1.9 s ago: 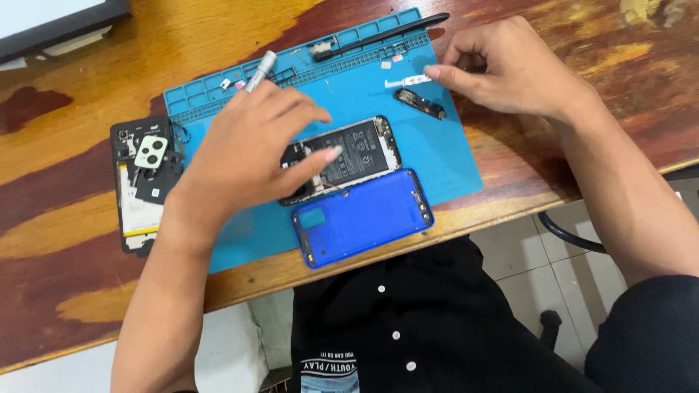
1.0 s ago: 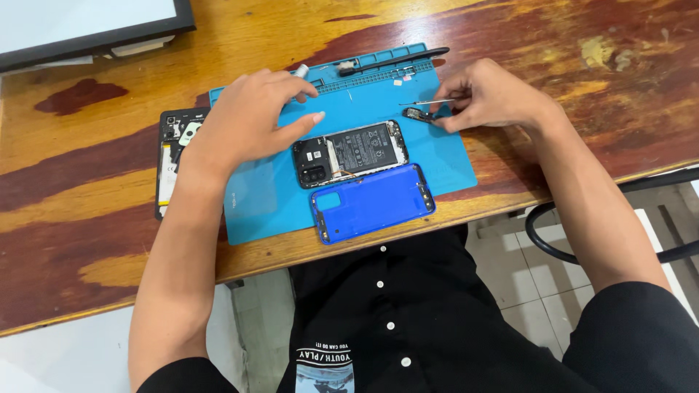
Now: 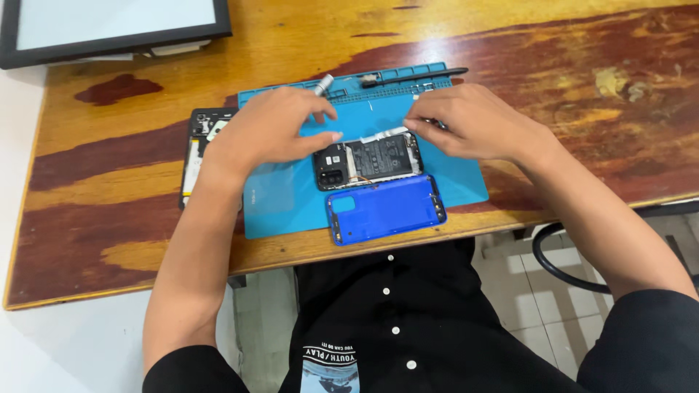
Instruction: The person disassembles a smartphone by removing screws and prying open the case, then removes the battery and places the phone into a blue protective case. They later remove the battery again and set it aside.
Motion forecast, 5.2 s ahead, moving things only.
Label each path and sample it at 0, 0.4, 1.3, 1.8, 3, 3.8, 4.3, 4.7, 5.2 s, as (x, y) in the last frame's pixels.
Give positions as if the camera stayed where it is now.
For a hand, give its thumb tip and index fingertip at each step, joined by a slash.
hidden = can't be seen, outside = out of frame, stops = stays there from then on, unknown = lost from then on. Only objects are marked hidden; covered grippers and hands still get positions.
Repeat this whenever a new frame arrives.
thin metal pry tool: (391, 133) (370, 118) (316, 93) (331, 76) (278, 75) (285, 134) (284, 159) stops
silver precision screwdriver: (322, 86) (322, 86) (322, 86) (322, 86) (361, 103) (370, 113) (341, 121) (342, 114) (340, 115)
left hand: (337, 139)/(329, 122) (340, 144)/(336, 133) (283, 96)/(273, 93) (302, 78)/(297, 77) (273, 101)/(263, 101) (309, 142)/(288, 137) (360, 131)/(354, 124) (360, 142)/(336, 115) (348, 130)/(297, 115)
right hand: (411, 130)/(411, 124) (385, 123)/(381, 115) (402, 87)/(400, 75) (391, 84)/(396, 51) (370, 93)/(378, 96) (373, 108)/(382, 97) (349, 119)/(344, 100) (333, 114)/(345, 98) (327, 115)/(341, 100)

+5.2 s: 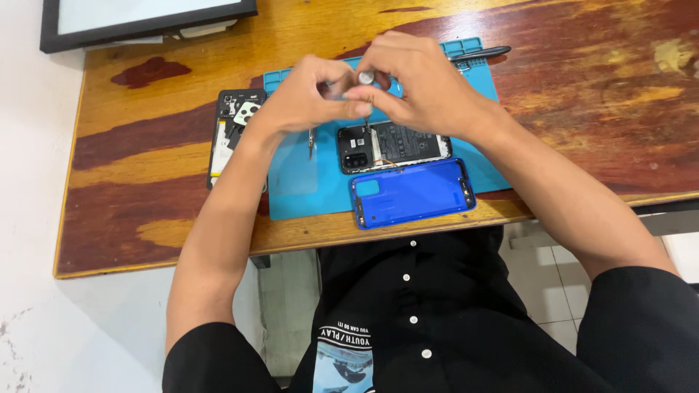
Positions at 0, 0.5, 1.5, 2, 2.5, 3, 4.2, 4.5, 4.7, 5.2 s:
silver precision screwdriver: (366, 96) (368, 93) (357, 93) (351, 98) (346, 95) (343, 102) (352, 116) (352, 117) (351, 120) (349, 113)
left hand: (373, 112)/(322, 97) (350, 120)/(348, 97) (352, 126)/(343, 116) (343, 127)/(345, 116) (365, 139)/(356, 84) (307, 71)/(329, 92) (350, 147)/(342, 132) (351, 146)/(342, 135) (345, 148)/(336, 133) (320, 131)/(332, 100)
right hand: (353, 96)/(367, 81) (355, 88)/(370, 75) (347, 82)/(356, 71) (340, 87)/(350, 74) (335, 87)/(344, 72) (325, 104)/(338, 84) (338, 106)/(349, 94) (339, 107)/(349, 95) (334, 114)/(347, 101) (332, 120)/(348, 105)

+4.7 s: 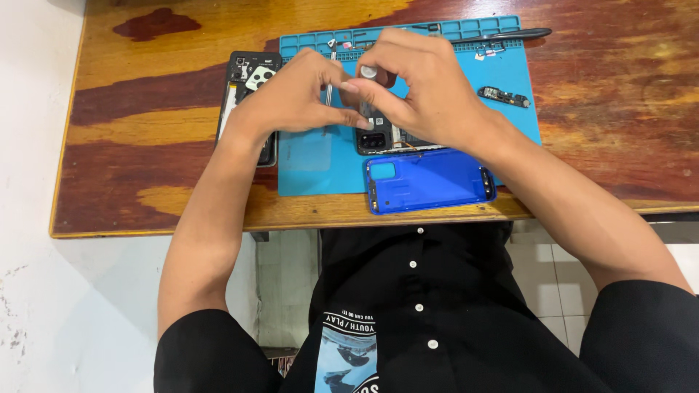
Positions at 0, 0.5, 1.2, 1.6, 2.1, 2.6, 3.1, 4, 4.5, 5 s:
silver precision screwdriver: (367, 96) (367, 88) (364, 92) (373, 90) (379, 95) (383, 91) (377, 91) (378, 89) (390, 88) (391, 86)
left hand: (359, 126)/(350, 109) (338, 105)/(351, 73) (345, 109)/(302, 95) (353, 117)/(334, 93) (375, 132)/(370, 105) (384, 125)/(381, 104) (355, 119)/(327, 108) (345, 76)/(326, 71) (392, 118)/(387, 102) (390, 115)/(387, 104)
right hand: (352, 87)/(367, 74) (349, 94)/(368, 79) (346, 99)/(359, 81) (356, 88)/(377, 83) (365, 84)/(386, 79) (369, 78)/(391, 74) (360, 89)/(375, 75) (361, 92)/(384, 83) (380, 72)/(402, 74) (383, 70)/(400, 69)

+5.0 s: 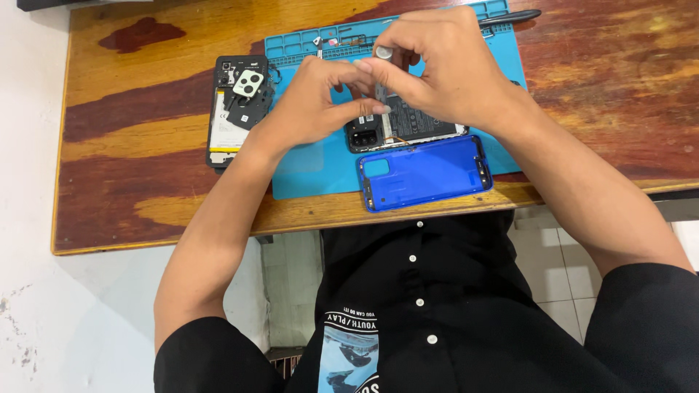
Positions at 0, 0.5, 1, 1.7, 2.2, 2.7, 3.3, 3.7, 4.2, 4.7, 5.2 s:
silver precision screwdriver: (381, 81) (379, 89) (377, 86) (383, 85) (385, 100) (384, 101) (383, 104) (377, 105) (375, 103) (377, 112) (380, 112)
left hand: (383, 110)/(379, 99) (389, 122)/(372, 92) (363, 111)/(324, 103) (374, 120)/(372, 91) (378, 133)/(379, 121) (376, 131)/(376, 117) (388, 138)/(375, 119) (380, 139)/(369, 124) (380, 152)/(364, 126) (353, 137)/(327, 119) (371, 156)/(361, 124)
right hand: (372, 65)/(389, 62) (366, 82)/(382, 69) (357, 81)/(372, 68) (370, 70)/(390, 67) (369, 86)/(381, 82) (371, 85)/(382, 83) (367, 105)/(379, 95) (365, 111)/(373, 100) (364, 106)/(367, 92) (364, 116)/(367, 99) (365, 115)/(372, 101)

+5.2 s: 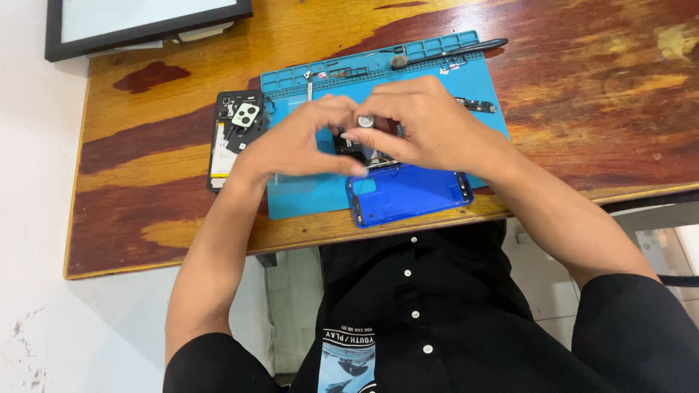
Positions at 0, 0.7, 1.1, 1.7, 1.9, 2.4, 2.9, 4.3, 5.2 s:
silver precision screwdriver: (367, 135) (372, 130) (365, 135) (356, 136) (354, 137) (358, 139) (360, 139) (353, 140) (346, 140)
left hand: (362, 176)/(352, 147) (371, 165)/(371, 152) (363, 166)/(363, 154) (360, 173)/(350, 150) (359, 165)/(360, 152) (335, 178)/(351, 128) (343, 168)/(335, 136) (344, 159)/(346, 150) (328, 168)/(296, 132)
right hand: (353, 138)/(359, 126) (359, 124)/(368, 119) (350, 132)/(360, 123) (344, 144)/(350, 129) (341, 147)/(344, 130) (346, 144)/(351, 127) (347, 143)/(354, 129) (340, 140)/(347, 129) (332, 145)/(342, 127)

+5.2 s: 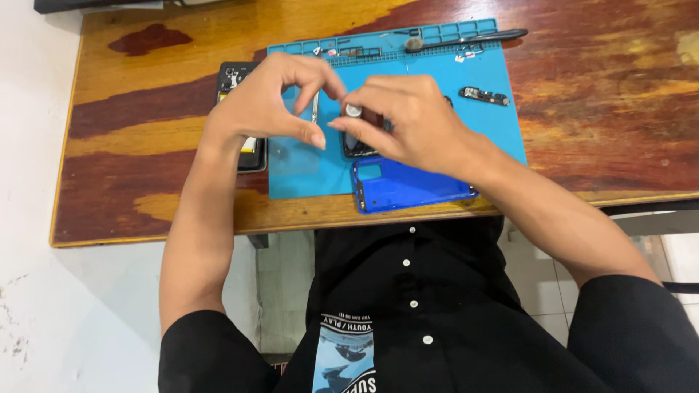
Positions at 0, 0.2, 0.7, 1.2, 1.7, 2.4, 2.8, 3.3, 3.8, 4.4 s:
silver precision screwdriver: (353, 123) (355, 124) (359, 119) (338, 44) (344, 91) (338, 88) (341, 91) (340, 92) (360, 90) (361, 89)
left hand: (332, 150)/(302, 110) (337, 167)/(306, 124) (337, 152)/(337, 113) (342, 62)/(333, 69) (343, 165)/(332, 110) (336, 161)/(324, 108) (338, 164)/(325, 111) (338, 165)/(324, 113) (359, 166)/(349, 108) (358, 160)/(351, 104)
right hand: (338, 127)/(349, 109) (342, 127)/(350, 111) (348, 119)/(359, 107) (388, 69)/(386, 31) (391, 150)/(372, 105) (382, 159)/(371, 120) (384, 158)/(373, 120) (384, 157)/(384, 131) (385, 155)/(387, 134) (385, 151)/(389, 134)

